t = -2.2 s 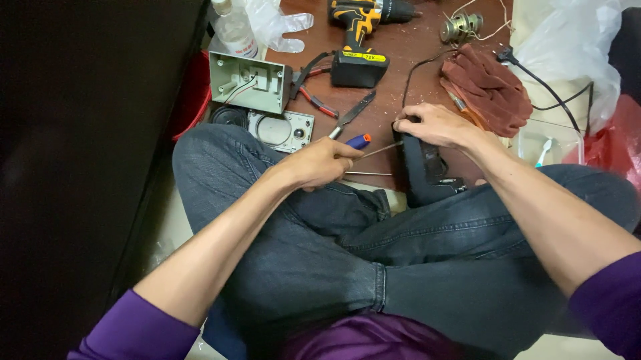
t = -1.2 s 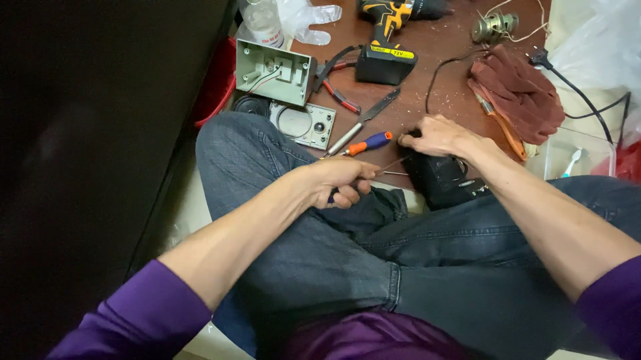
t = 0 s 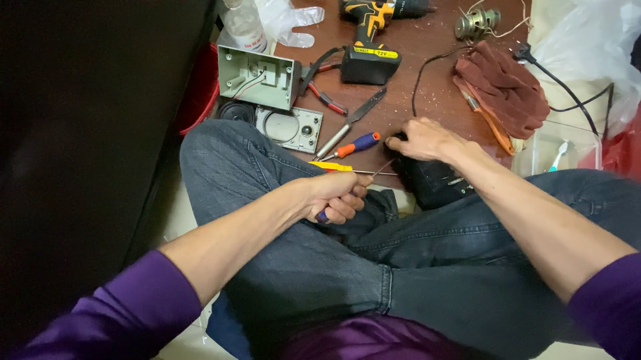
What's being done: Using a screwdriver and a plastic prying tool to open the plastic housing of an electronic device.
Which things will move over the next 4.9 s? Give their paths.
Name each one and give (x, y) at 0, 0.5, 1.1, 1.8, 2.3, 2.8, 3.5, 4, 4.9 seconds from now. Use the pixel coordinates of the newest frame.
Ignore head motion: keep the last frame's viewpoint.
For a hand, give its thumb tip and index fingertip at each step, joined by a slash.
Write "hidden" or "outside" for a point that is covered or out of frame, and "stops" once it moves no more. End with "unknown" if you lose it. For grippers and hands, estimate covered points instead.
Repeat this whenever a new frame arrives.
black plastic electronic device: (428, 174) (428, 173) (434, 173) (429, 176) (433, 174) (441, 173) (438, 176) (438, 176) (445, 175)
long screwdriver with dark purple handle: (365, 181) (364, 179) (373, 175) (368, 181) (374, 183) (367, 163) (371, 170) (372, 175) (383, 175)
left hand: (370, 181)/(357, 190) (358, 187)/(353, 195) (362, 184)/(361, 188) (379, 181)/(371, 195) (385, 181)/(371, 192) (348, 170)/(352, 165) (378, 169)/(358, 180) (378, 172)/(359, 191) (386, 168)/(372, 194)
right hand: (386, 142)/(404, 144) (392, 138)/(397, 130) (398, 133)/(406, 125) (390, 139)/(395, 136) (393, 136)/(398, 134) (408, 128)/(418, 120) (405, 133)/(416, 127) (404, 132)/(415, 129) (413, 126)/(421, 124)

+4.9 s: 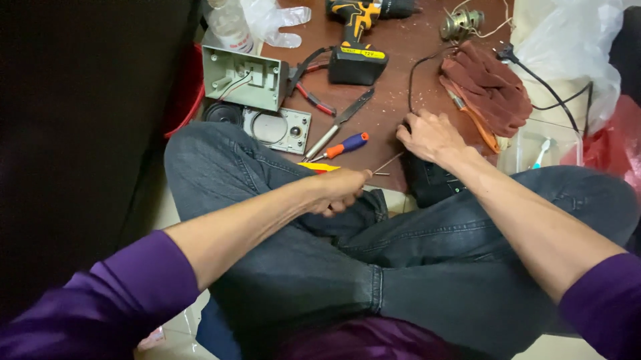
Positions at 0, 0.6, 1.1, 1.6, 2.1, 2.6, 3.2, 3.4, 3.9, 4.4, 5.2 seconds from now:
black plastic electronic device: (431, 174) (431, 167) (423, 171) (428, 166) (424, 166) (423, 168) (428, 164) (426, 161) (435, 154) (432, 147) (393, 135)
long screwdriver with dark purple handle: (369, 176) (369, 161) (373, 187) (362, 173) (374, 180) (379, 180) (384, 176) (391, 174) (389, 172) (350, 121) (369, 96)
left hand: (372, 169)/(358, 195) (368, 164)/(345, 173) (372, 186)/(367, 203) (359, 177)/(343, 193) (375, 180)/(368, 202) (375, 182)/(374, 200) (384, 176)/(378, 190) (391, 172)/(384, 184) (381, 179)/(375, 202) (353, 147)/(339, 145) (359, 127)/(351, 126)
right hand: (398, 127)/(406, 124) (408, 116)/(414, 115) (395, 123)/(404, 124) (394, 124)/(414, 111) (397, 120)/(416, 103) (394, 120)/(419, 116) (405, 110)/(423, 111) (411, 105)/(424, 110) (468, 102)/(475, 124) (476, 99)/(474, 119) (445, 126)/(436, 142)

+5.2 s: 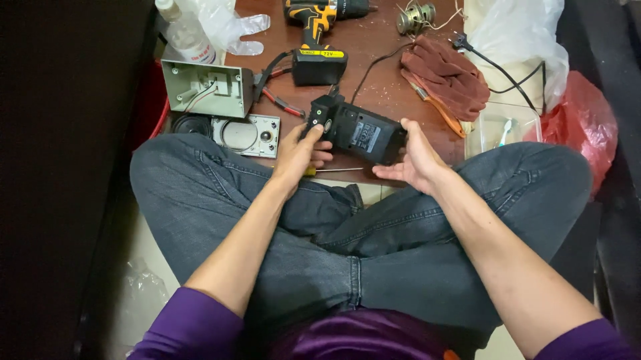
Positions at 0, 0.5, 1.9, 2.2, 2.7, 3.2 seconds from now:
black plastic electronic device: (357, 130) (358, 133) (360, 146) (354, 143) (405, 96) (373, 114)
long screwdriver with dark purple handle: (329, 94) (329, 94) (329, 94) (329, 94) (309, 124) (301, 109)
left hand: (320, 125)/(315, 125) (325, 124)/(320, 125) (345, 146)/(338, 115) (328, 125)/(319, 112) (321, 158)/(313, 147) (291, 143)/(285, 129)
right hand: (402, 116)/(400, 133) (404, 116)/(405, 135) (365, 142)/(371, 141) (362, 148)/(382, 125) (418, 102)/(435, 98) (386, 144)/(398, 110)

